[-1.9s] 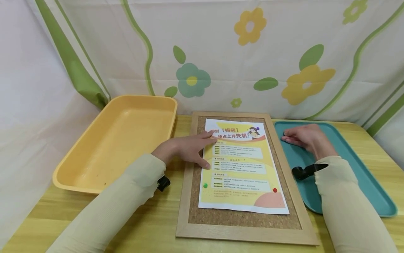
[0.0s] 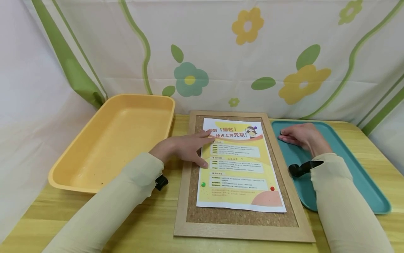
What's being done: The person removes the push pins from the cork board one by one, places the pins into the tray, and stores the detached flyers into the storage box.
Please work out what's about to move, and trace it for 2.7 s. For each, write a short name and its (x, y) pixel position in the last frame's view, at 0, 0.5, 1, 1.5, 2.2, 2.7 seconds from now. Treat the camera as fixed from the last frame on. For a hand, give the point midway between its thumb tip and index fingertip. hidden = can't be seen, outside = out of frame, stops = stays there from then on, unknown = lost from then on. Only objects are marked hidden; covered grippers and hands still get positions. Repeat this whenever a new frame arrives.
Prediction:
right hand: (282, 131) (282, 131) (283, 131) (277, 128) (263, 124) (257, 125)

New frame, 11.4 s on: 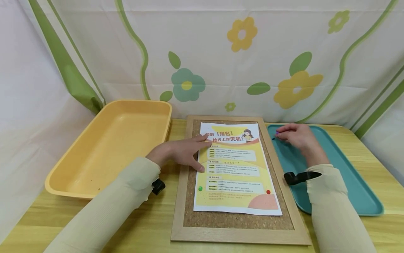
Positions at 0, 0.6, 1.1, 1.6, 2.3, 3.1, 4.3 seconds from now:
right hand: (278, 132) (277, 134) (279, 135) (280, 136) (281, 137) (280, 137) (257, 130)

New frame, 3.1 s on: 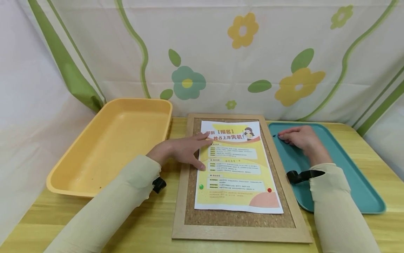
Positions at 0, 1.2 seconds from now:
right hand: (281, 135) (258, 128)

